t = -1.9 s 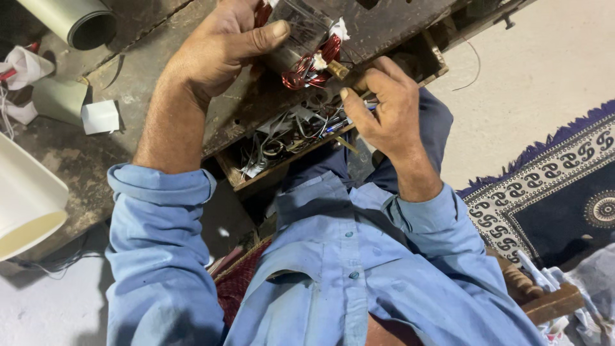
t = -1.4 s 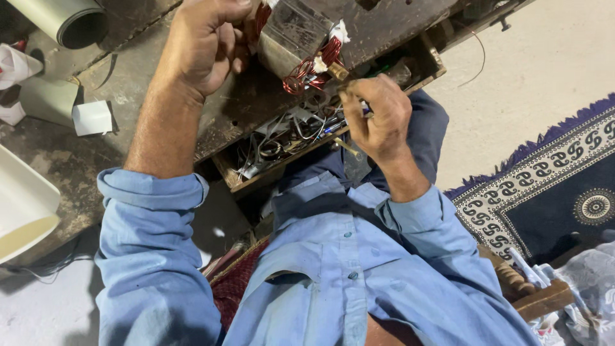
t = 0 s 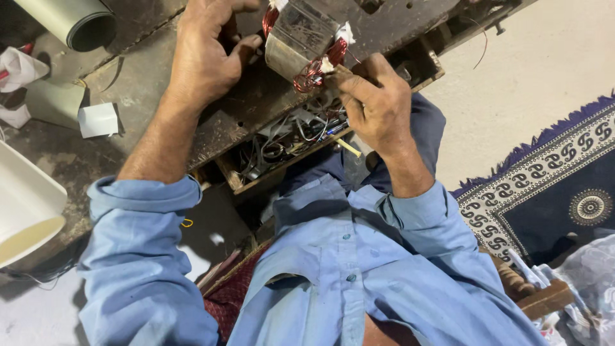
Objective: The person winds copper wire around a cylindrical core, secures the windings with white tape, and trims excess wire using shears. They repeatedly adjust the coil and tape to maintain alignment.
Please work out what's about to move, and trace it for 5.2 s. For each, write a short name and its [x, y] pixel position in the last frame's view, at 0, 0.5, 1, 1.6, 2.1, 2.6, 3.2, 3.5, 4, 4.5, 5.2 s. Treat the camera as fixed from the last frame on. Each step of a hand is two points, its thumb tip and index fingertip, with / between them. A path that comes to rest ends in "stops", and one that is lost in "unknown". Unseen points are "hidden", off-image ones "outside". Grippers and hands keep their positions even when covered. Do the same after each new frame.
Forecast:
loose copper wire strand: [357, 63] [369, 59] [402, 96] [352, 48] [350, 51] [351, 56] [357, 73] [359, 81] [372, 116] [382, 142] [421, 99]
left hand: [256, 42]/[249, 10] [257, 46]/[257, 2] [265, 39]/[262, 12] [265, 48]/[267, 18] stops
right hand: [341, 89]/[339, 76] [380, 75]/[377, 58] [412, 111]/[408, 99] [336, 85]/[352, 44] [369, 80]/[354, 49] [342, 81]/[357, 61] [339, 80]/[376, 94] [362, 74]/[383, 93] [386, 132]/[404, 154] [394, 167]/[402, 163] [440, 103]/[445, 104]

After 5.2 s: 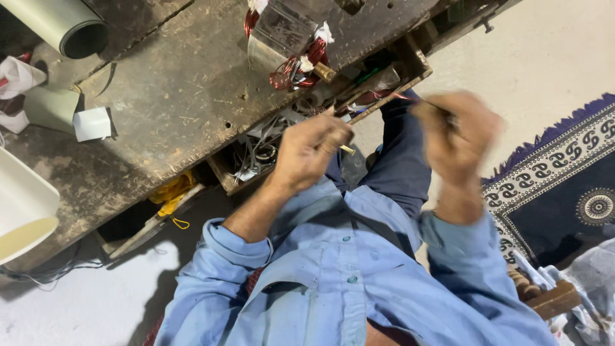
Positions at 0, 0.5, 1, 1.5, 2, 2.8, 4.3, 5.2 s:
metal motor core with copper windings: [285, 40] [285, 40] [285, 40] [285, 40] [287, 39] [286, 42] [281, 40] [294, 55]
loose copper wire strand: [404, 97] [339, 88] [344, 100] [327, 100] [317, 101] [339, 53] [363, 97] hidden
left hand: [343, 135]/[342, 133] [295, 101]/[315, 122] [290, 91]/[309, 107] [231, 45]/[212, 8] [271, 20]/[280, 31] [233, 17]/[234, 15] [248, 35]/[250, 5] [257, 67]/[250, 36]
right hand: [423, 101]/[427, 102] [352, 98]/[350, 86] [349, 119]/[360, 105] [343, 113]/[357, 104] [327, 109]/[337, 102] [328, 85]/[327, 57] [376, 110]/[368, 100] [323, 90]/[337, 60]

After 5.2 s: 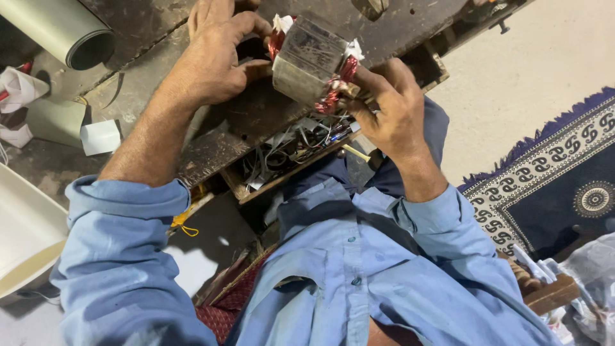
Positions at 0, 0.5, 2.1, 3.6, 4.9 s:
metal motor core with copper windings: [311, 62] [329, 64] [360, 44] hidden [278, 31]
loose copper wire strand: hidden hidden hidden [364, 85] [335, 77]
left hand: [271, 74]/[264, 42] [282, 82]/[281, 48] [346, 135]/[336, 37] unknown
right hand: [341, 99]/[358, 69] [368, 78]/[382, 76] [384, 77]/[388, 84] [404, 148]/[417, 143] [344, 96]/[344, 83]

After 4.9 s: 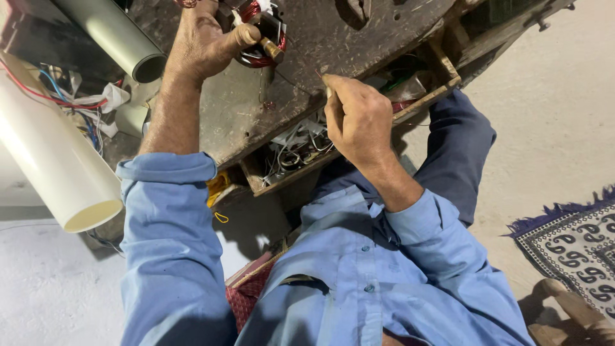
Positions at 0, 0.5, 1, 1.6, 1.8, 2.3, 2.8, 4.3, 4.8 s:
metal motor core with copper windings: [256, 34] [258, 41] [256, 45] [258, 36] [259, 33] [257, 32] [256, 45] [327, 84] [318, 91]
loose copper wire strand: [317, 73] [310, 74] [308, 80] [317, 80] [317, 80] [313, 78] [342, 126] hidden hidden
left hand: [266, 43]/outside [263, 59]/outside [250, 62]/outside [256, 45]/outside [256, 41]/outside [256, 45]/outside [259, 67]/outside [353, 68]/[350, 68] [335, 72]/[342, 75]
right hand: [329, 92]/[326, 78] [331, 103]/[327, 90] [334, 119]/[330, 101] [340, 107]/[334, 93] [341, 108]/[334, 92] [337, 110]/[331, 94] [359, 147]/[353, 135] [373, 127]/[369, 118] [362, 132]/[351, 121]

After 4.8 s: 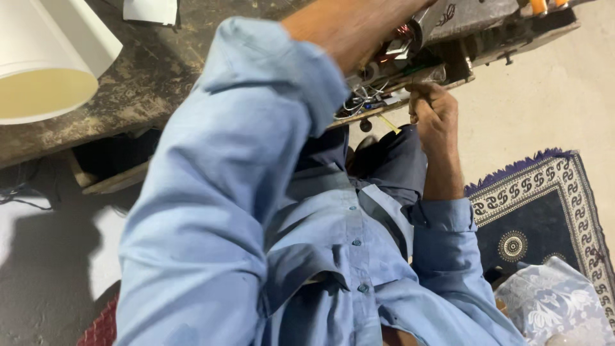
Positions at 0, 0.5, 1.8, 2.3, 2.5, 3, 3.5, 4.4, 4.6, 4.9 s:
metal motor core with copper windings: [415, 24] hidden outside [381, 20] [372, 29] [367, 27] [370, 28] [342, 20] [329, 13] [329, 13]
loose copper wire strand: hidden hidden hidden [446, 97] [437, 100] [460, 102] hidden hidden hidden hidden
right hand: [414, 89]/[404, 76] [420, 89]/[413, 78] [421, 98]/[414, 84] [443, 129]/[437, 111] [432, 133]/[426, 117] [440, 122]/[441, 125] [401, 134]/[413, 100] [403, 28]/[407, 4] [393, 33]/[395, 7] [388, 47]/[377, 32]

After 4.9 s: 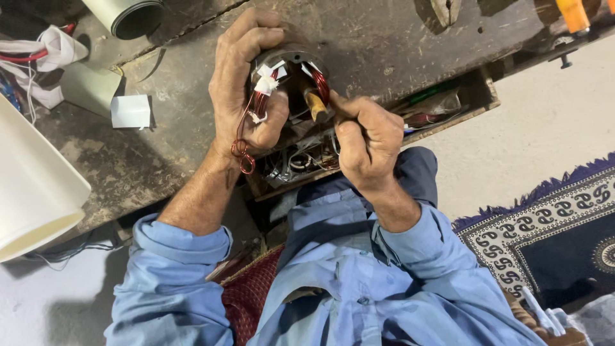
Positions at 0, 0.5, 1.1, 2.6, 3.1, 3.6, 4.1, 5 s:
metal motor core with copper windings: [289, 81] [288, 79] [284, 67] [314, 60] [310, 79] [318, 114] stops
wooden drawer of wires and tools: [336, 149] [336, 149] [336, 149] [336, 149] [336, 149] [336, 149] [367, 140] [378, 153]
left hand: [285, 89]/[276, 37] [281, 90]/[274, 34] [290, 99]/[265, 34] [292, 136]/[263, 75] [299, 149]/[249, 108] [291, 186]/[283, 178] [317, 192]/[316, 187] [338, 176]/[342, 163]
right hand: [348, 117]/[334, 104] [343, 146]/[333, 134] [406, 203]/[427, 164] [341, 103]/[300, 33] [362, 167]/[333, 99] [421, 161]/[423, 157] [375, 168]/[379, 162] [377, 153]/[369, 134]

